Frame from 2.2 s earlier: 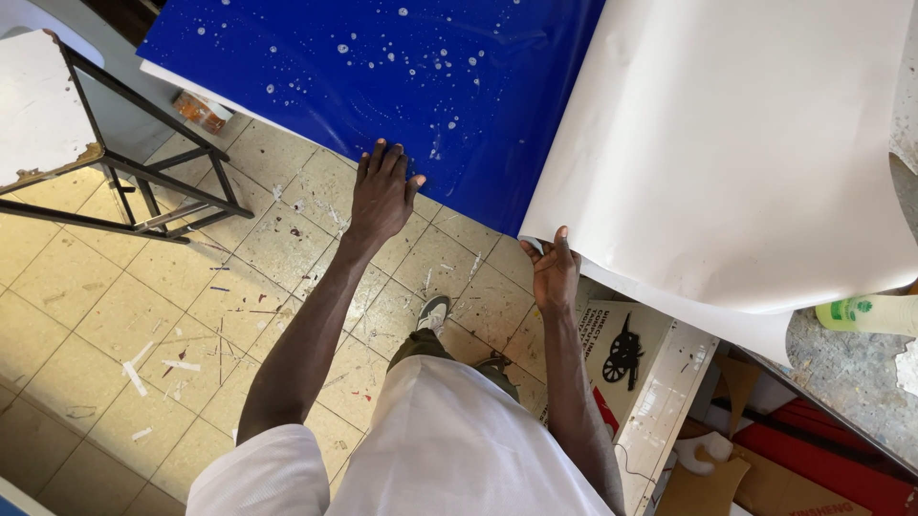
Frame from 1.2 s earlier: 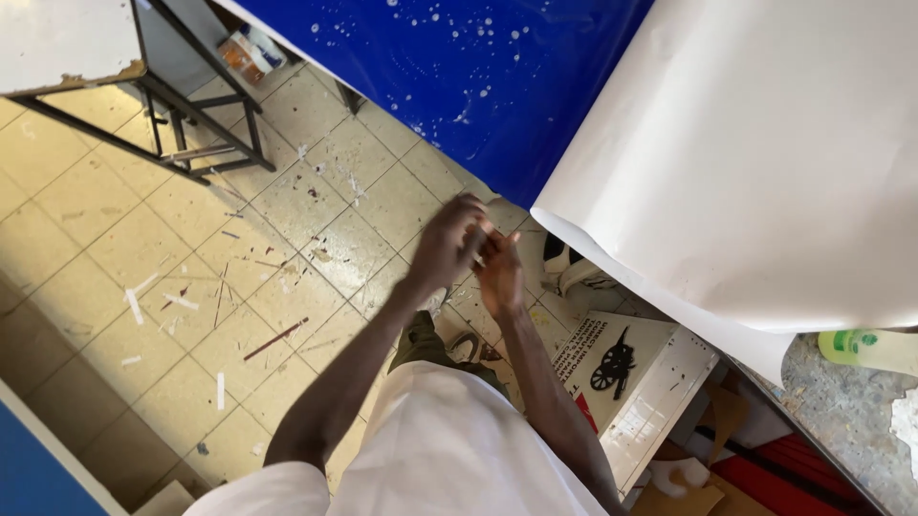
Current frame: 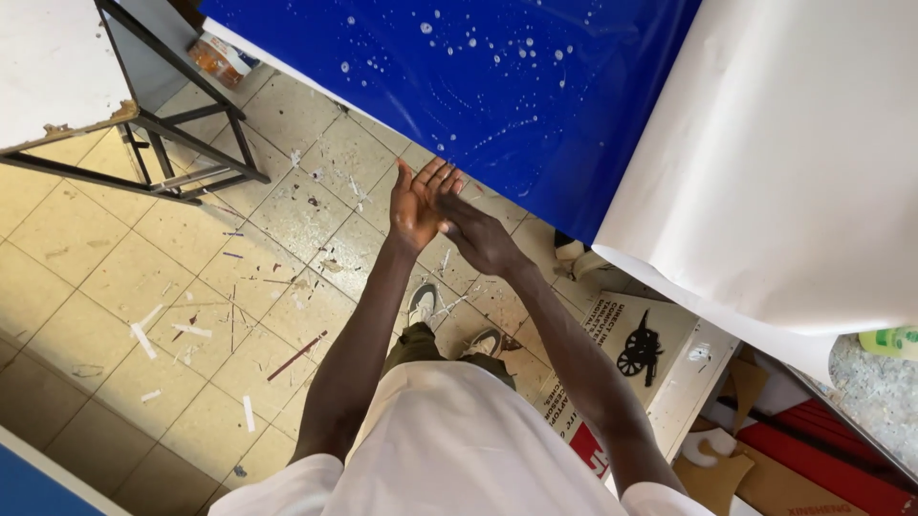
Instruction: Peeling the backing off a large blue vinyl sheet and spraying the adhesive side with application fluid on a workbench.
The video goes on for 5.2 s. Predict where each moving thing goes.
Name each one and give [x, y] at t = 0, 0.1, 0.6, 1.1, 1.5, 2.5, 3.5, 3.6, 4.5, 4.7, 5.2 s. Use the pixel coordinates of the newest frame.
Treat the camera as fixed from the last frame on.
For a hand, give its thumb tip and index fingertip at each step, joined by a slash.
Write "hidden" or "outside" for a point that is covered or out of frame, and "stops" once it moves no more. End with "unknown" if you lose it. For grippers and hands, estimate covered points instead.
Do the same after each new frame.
blue vinyl sheet: [488, 79] [488, 79] [488, 79] [488, 79] [488, 79] [488, 79] [488, 79] [488, 79] [466, 14] [470, 9] [494, 4]
white backing paper: [782, 172] [782, 172] [782, 172] [782, 172] [782, 172] [782, 172] [800, 184] [797, 185] [808, 183] [819, 177] [845, 191]
left hand: [396, 158]/[444, 156] [395, 160]/[443, 155] [401, 155]/[449, 150] [423, 157]/[451, 160] [423, 155]/[453, 162] [544, 244]/[547, 255] [639, 171]/[663, 152] [651, 167]/[670, 155] [639, 167]/[641, 143] stops
right hand: [440, 221]/[433, 191] [449, 200]/[442, 176] [439, 198]/[443, 155] [440, 126]/[455, 81] [452, 192]/[476, 148] [542, 300]/[550, 271] [725, 233]/[698, 232] [741, 236]/[719, 245] [824, 255]/[793, 262] [853, 264]/[816, 267] [887, 301]/[847, 302]

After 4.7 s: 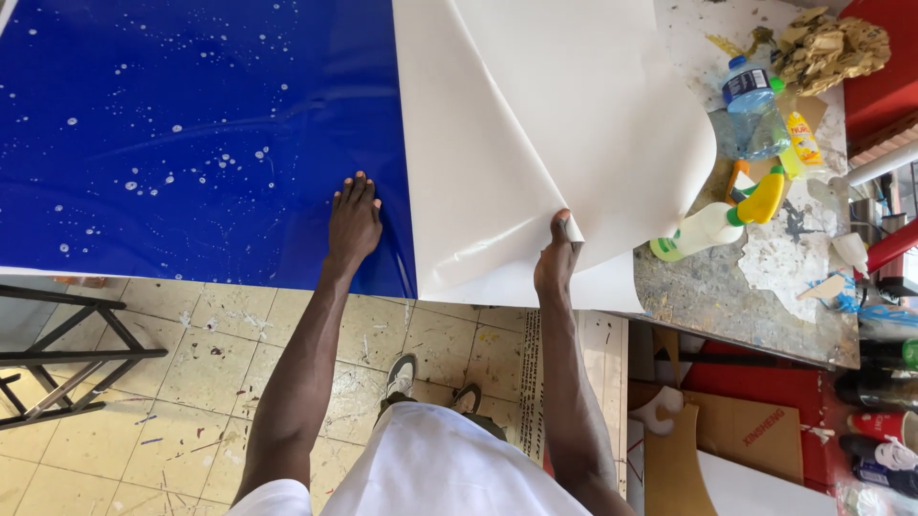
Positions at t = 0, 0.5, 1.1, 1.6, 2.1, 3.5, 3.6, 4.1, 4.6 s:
blue vinyl sheet: [204, 143] [227, 131] [267, 124] [278, 121] [277, 125] [255, 126] [261, 143] [294, 144] [308, 145]
white backing paper: [545, 140] [580, 141] [585, 155] [597, 158] [617, 157] [607, 139] [608, 152] [630, 148] [649, 157]
right hand: [563, 203]/[564, 215] [614, 218]/[610, 231] [640, 221]/[632, 238] [681, 223]/[670, 236] [727, 225]/[703, 243] [594, 224]/[594, 222] [618, 220]/[612, 218] [700, 207]/[685, 210] [727, 218]/[715, 223]

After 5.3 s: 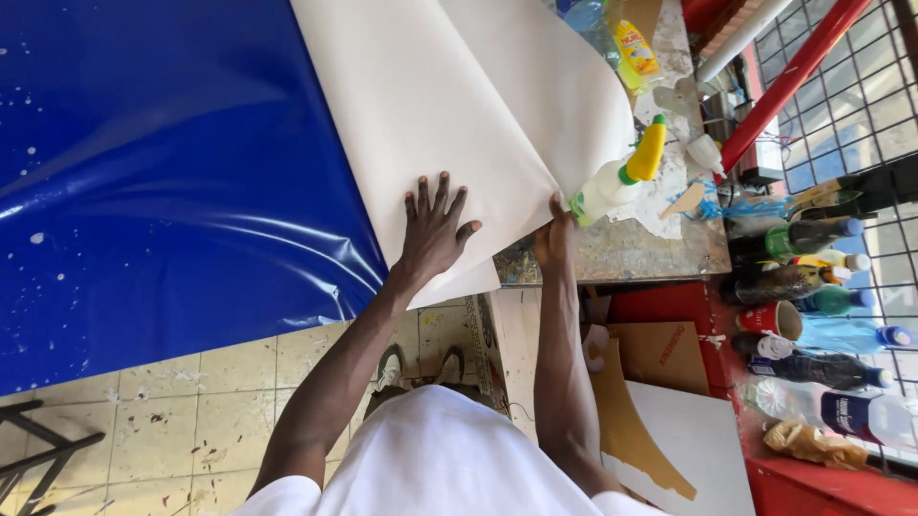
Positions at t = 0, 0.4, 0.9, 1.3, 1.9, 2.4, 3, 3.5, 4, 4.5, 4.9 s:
white backing paper: [466, 122] [462, 142] [437, 165] [187, 369] stops
spray bottle with yellow trigger head: [617, 182] [617, 186] [538, 264] [424, 337] [240, 420] [231, 409] [361, 396] [380, 410] [378, 390] [380, 380] [353, 389]
left hand: [481, 224]/[464, 192] [480, 224]/[464, 198] [436, 201]/[444, 187] [441, 349]/[431, 300] [308, 396]/[265, 362] [299, 389]/[256, 366] [396, 400]/[373, 356] [427, 422]/[415, 365] [414, 402]/[414, 349] [386, 364]/[404, 372] [360, 369]/[366, 361]
right hand: [558, 189]/[554, 195] [596, 161]/[653, 150] [532, 240]/[528, 201] [400, 295]/[409, 298] [209, 395]/[221, 386] [188, 389]/[201, 368] [359, 341]/[372, 352] [376, 344]/[387, 350] [373, 329]/[381, 343] [370, 334]/[376, 342] [361, 319]/[371, 334]

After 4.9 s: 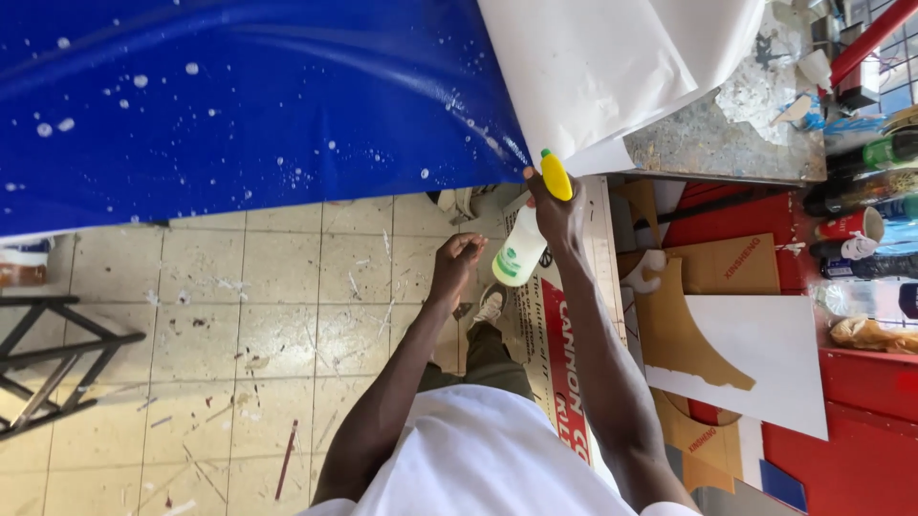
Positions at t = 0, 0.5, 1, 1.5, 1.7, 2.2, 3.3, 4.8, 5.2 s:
spray bottle with yellow trigger head: [529, 226] [558, 186] [572, 84] [546, 35] [506, 16] [408, 26] outside outside outside
left hand: [482, 242]/[484, 237] [551, 188]/[562, 176] [615, 104]/[587, 82] [597, 45]/[568, 32] [534, 26]/[505, 22] [469, 28]/[446, 4] outside outside outside
right hand: [526, 169]/[528, 188] [548, 111]/[555, 137] [521, 21]/[537, 36] [481, 9]/[497, 4] outside [336, 20]/[340, 4] outside outside outside

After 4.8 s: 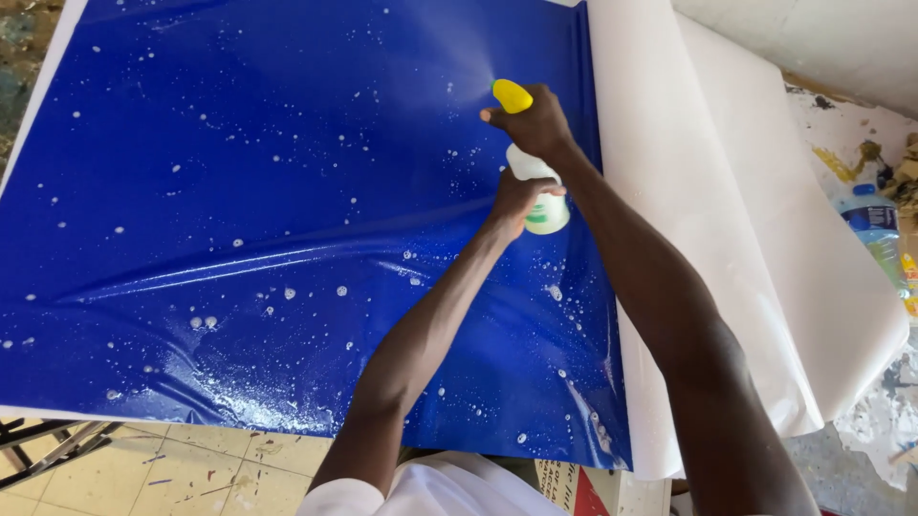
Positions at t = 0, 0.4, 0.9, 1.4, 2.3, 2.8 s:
spray bottle with yellow trigger head: [531, 162] [515, 153] [494, 117] [538, 108] [577, 141] [557, 138]
left hand: [569, 191]/[552, 162] [541, 181]/[526, 150] [522, 137]/[507, 100] [562, 122]/[559, 89] [612, 167]/[594, 127] [594, 158]/[573, 127]
right hand: [481, 114]/[503, 118] [473, 91]/[496, 106] [461, 51]/[480, 66] [515, 40]/[533, 61] [558, 76]/[574, 96] [531, 81]/[551, 100]

